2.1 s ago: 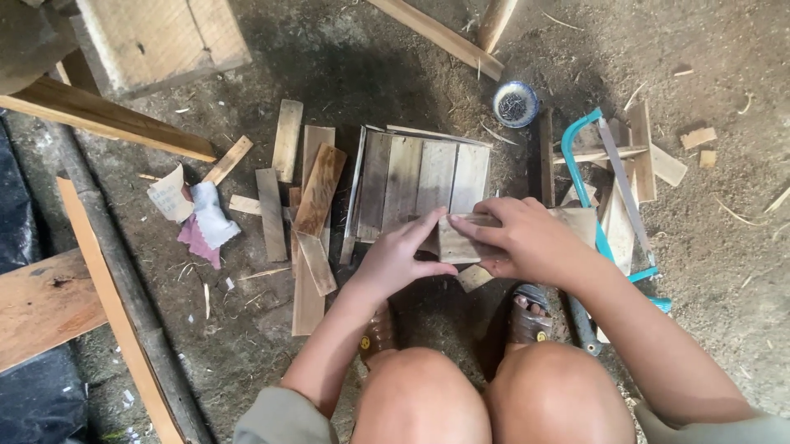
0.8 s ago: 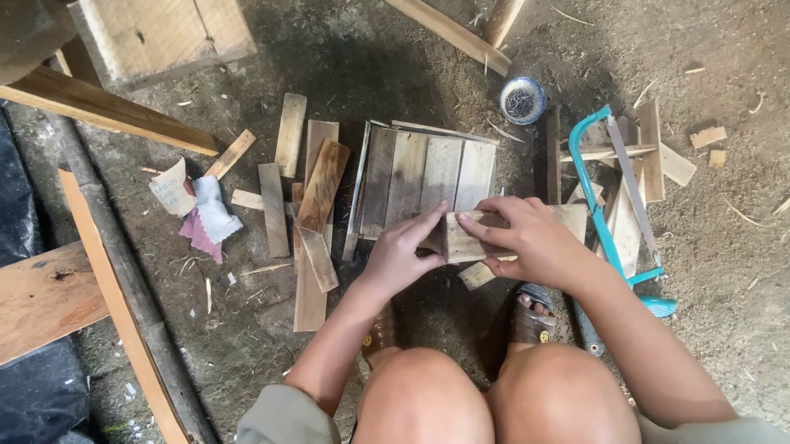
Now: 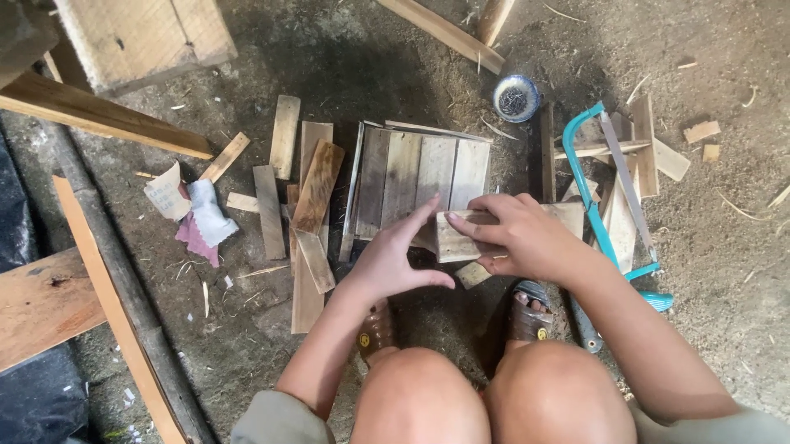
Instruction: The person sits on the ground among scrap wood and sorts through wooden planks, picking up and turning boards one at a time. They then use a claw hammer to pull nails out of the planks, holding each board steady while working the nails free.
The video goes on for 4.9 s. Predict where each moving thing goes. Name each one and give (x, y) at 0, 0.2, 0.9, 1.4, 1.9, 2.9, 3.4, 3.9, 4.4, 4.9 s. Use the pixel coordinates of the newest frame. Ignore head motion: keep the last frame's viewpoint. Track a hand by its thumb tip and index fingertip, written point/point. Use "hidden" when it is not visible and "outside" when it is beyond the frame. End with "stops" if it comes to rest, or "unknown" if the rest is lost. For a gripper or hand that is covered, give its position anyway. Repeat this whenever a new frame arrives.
wide pale wooden plank: (509, 232) (511, 231) (504, 228) (491, 224) (495, 225) (498, 227) (496, 225) (496, 226) (497, 226) (502, 225)
left hand: (457, 289)/(439, 194) (458, 273)/(445, 200) (446, 266)/(436, 211) (441, 266)/(427, 207) (441, 273)/(429, 205) (438, 269)/(422, 205) (433, 264)/(422, 204) (425, 265)/(426, 202) (419, 264)/(421, 202) (448, 267)/(443, 199)
right hand: (486, 264)/(455, 226) (487, 263)/(455, 228) (483, 261)/(454, 225) (471, 255)/(448, 207) (473, 258)/(456, 221) (476, 260)/(457, 226) (474, 257)/(454, 222) (474, 257)/(455, 222) stops

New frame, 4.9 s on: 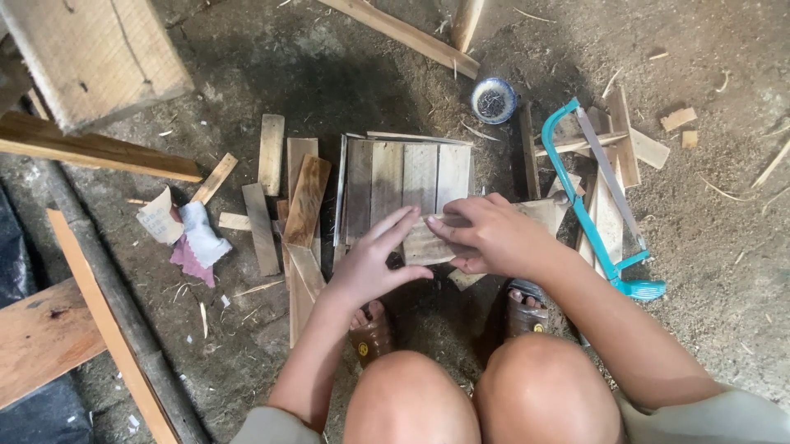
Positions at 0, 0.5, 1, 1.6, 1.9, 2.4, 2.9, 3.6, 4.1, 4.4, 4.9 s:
wide pale wooden plank: (479, 231) (488, 237) (495, 244) (493, 243) (490, 239) (486, 233) (486, 237) (479, 229) (481, 222) (473, 222) (464, 221)
small metal nail: hidden hidden hidden hidden hidden hidden hidden hidden (521, 80) (502, 114) (467, 176)
left hand: (429, 275)/(419, 209) (432, 275)/(422, 209) (438, 283)/(417, 206) (441, 287)/(426, 207) (443, 277)/(429, 212) (443, 272)/(433, 216) (442, 282)/(432, 212) (441, 277)/(427, 220) (447, 271)/(433, 210) (441, 268)/(429, 209) (440, 249)/(418, 199)
right hand: (456, 265)/(439, 233) (461, 270)/(444, 236) (464, 275)/(452, 239) (463, 274)/(449, 239) (464, 272)/(449, 239) (477, 261)/(460, 212) (525, 124)/(520, 114) (503, 123)/(500, 113) (525, 86)/(527, 78) (510, 164)/(501, 153) (471, 180)/(466, 167)

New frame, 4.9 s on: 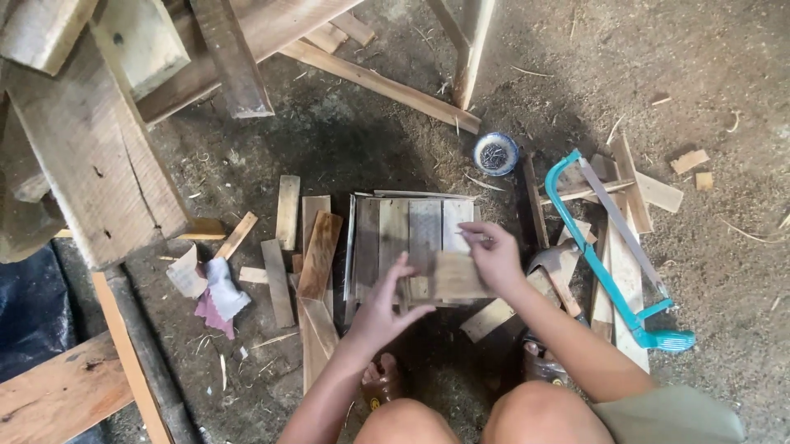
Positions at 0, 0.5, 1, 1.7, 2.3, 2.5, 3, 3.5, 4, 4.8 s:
wide pale wooden plank: (460, 276) (506, 279) (487, 288) (444, 300) (440, 267) (439, 267) (436, 282) (430, 286) (433, 281) (452, 263)
dark grey wooden plank: (417, 289) (360, 275) stops
small metal nail: (462, 233) (475, 244) (476, 247) (502, 273) (500, 247) hidden hidden hidden hidden hidden
left hand: (433, 307)/(412, 259) (417, 260)/(385, 215) (485, 330)/(457, 248) (395, 306)/(389, 288) (396, 275)/(386, 266) (401, 286)/(396, 275) (396, 306)/(396, 305) (390, 310)/(388, 307) (394, 308)/(394, 305) (418, 300)/(411, 309)
right hand: (465, 236)/(460, 224) (483, 241)/(481, 229) (478, 255)/(479, 237) (511, 270)/(504, 261) (507, 245)/(504, 240) (518, 210)/(516, 204) (508, 151)/(511, 147) (489, 152)/(486, 148) (493, 148)/(491, 148) (425, 277)/(424, 280)

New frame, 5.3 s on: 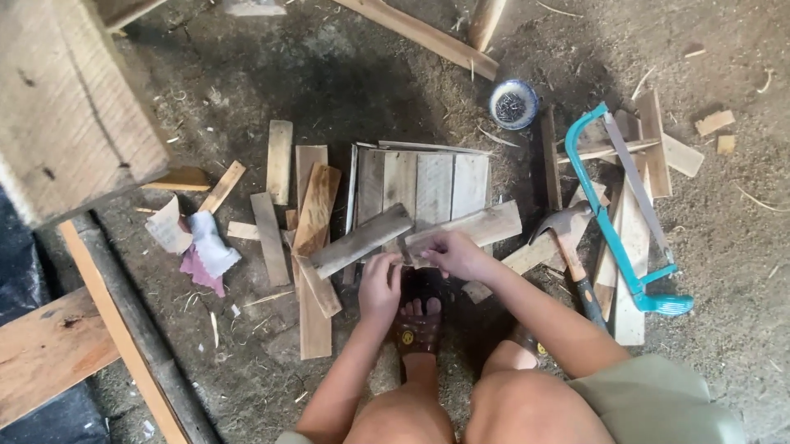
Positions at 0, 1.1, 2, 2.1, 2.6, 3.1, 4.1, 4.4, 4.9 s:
left hand: (399, 266)/(400, 258) (409, 262)/(410, 250) (409, 251)/(411, 243) (409, 251)/(410, 241) (408, 251)/(403, 227) (411, 251)/(407, 226) (416, 256)/(413, 252) stops
right hand: (427, 254)/(427, 256) (423, 253)/(425, 254) (437, 234)/(434, 240) (438, 235)/(435, 240) (437, 234)/(435, 239) (436, 232)/(432, 235) (436, 230)/(434, 236) (433, 231)/(432, 237) (439, 232)/(436, 236)

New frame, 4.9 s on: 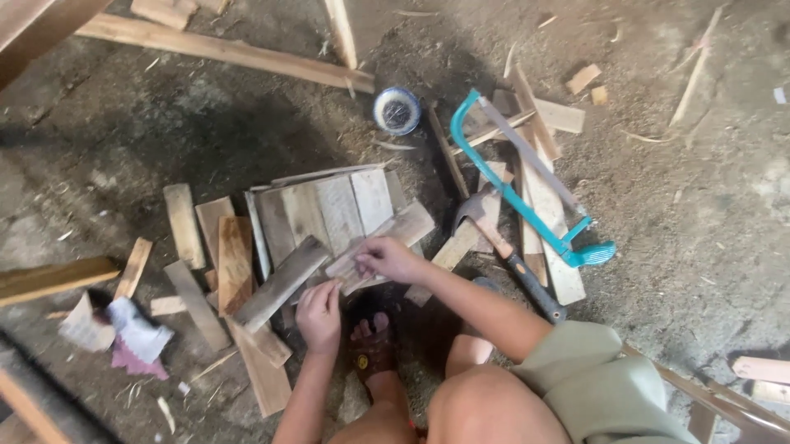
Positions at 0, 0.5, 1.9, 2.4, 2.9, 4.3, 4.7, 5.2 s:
claw hammer: (505, 250) (505, 250) (504, 241) (402, 291) (388, 297) (386, 301) (388, 301) (393, 297)
right hand: (360, 256)/(357, 261) (358, 256)/(354, 260) (503, 246)/(508, 246) (422, 311)/(434, 305) (403, 312)/(411, 305) (400, 311)/(396, 296) (403, 314)/(400, 299) (406, 308)/(400, 292)

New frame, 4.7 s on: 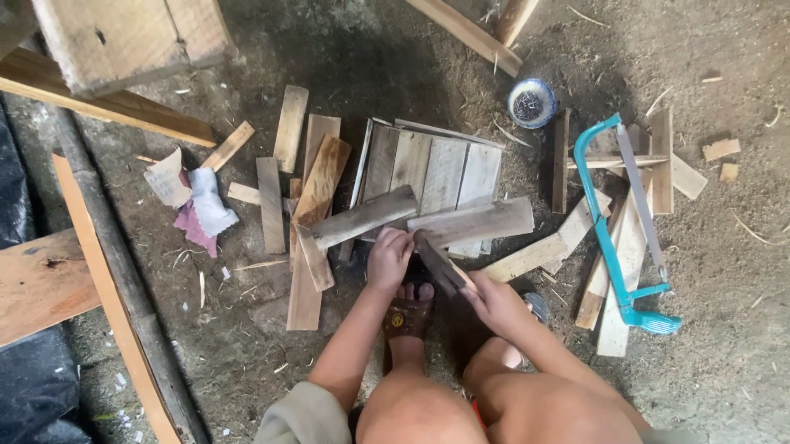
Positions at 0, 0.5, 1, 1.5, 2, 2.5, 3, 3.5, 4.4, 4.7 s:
claw hammer: (458, 276) (463, 275) (462, 270) (470, 266) (469, 268) (471, 267) (468, 270) (472, 269) (467, 265) (461, 265)
left hand: (414, 243)/(412, 240) (416, 240)/(413, 236) (413, 235)/(412, 229) (423, 251)/(409, 207) (422, 245)/(413, 207) (425, 245)/(415, 201) (423, 244)/(416, 204) (428, 237)/(417, 208) (426, 235)/(422, 225) (420, 233)/(422, 227)

